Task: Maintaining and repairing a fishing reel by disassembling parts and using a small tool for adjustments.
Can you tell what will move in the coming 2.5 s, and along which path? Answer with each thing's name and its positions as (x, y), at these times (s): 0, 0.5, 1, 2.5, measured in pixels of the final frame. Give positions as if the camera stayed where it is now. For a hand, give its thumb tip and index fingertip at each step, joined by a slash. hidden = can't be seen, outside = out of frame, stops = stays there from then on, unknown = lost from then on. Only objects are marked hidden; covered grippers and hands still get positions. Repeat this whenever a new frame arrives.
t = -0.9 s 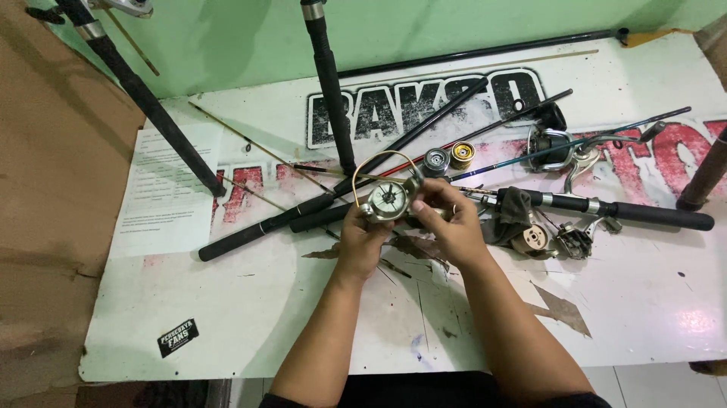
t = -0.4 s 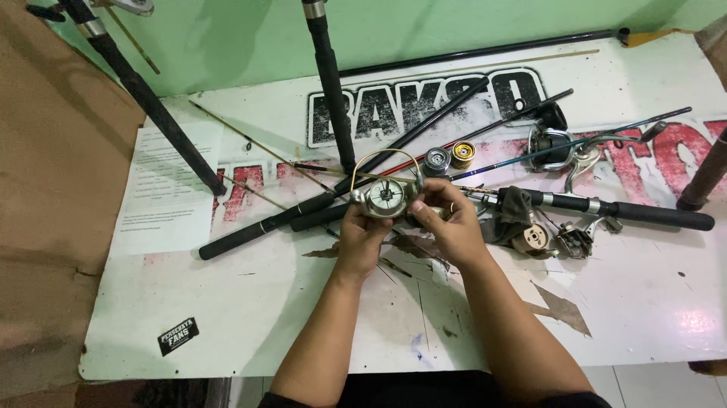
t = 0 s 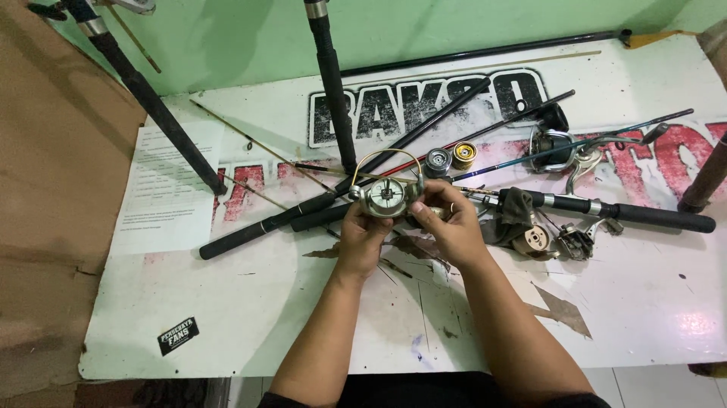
right hand: (409, 206)/(413, 192) (413, 211)/(420, 216) (406, 217)/(416, 204) (409, 213)/(419, 195)

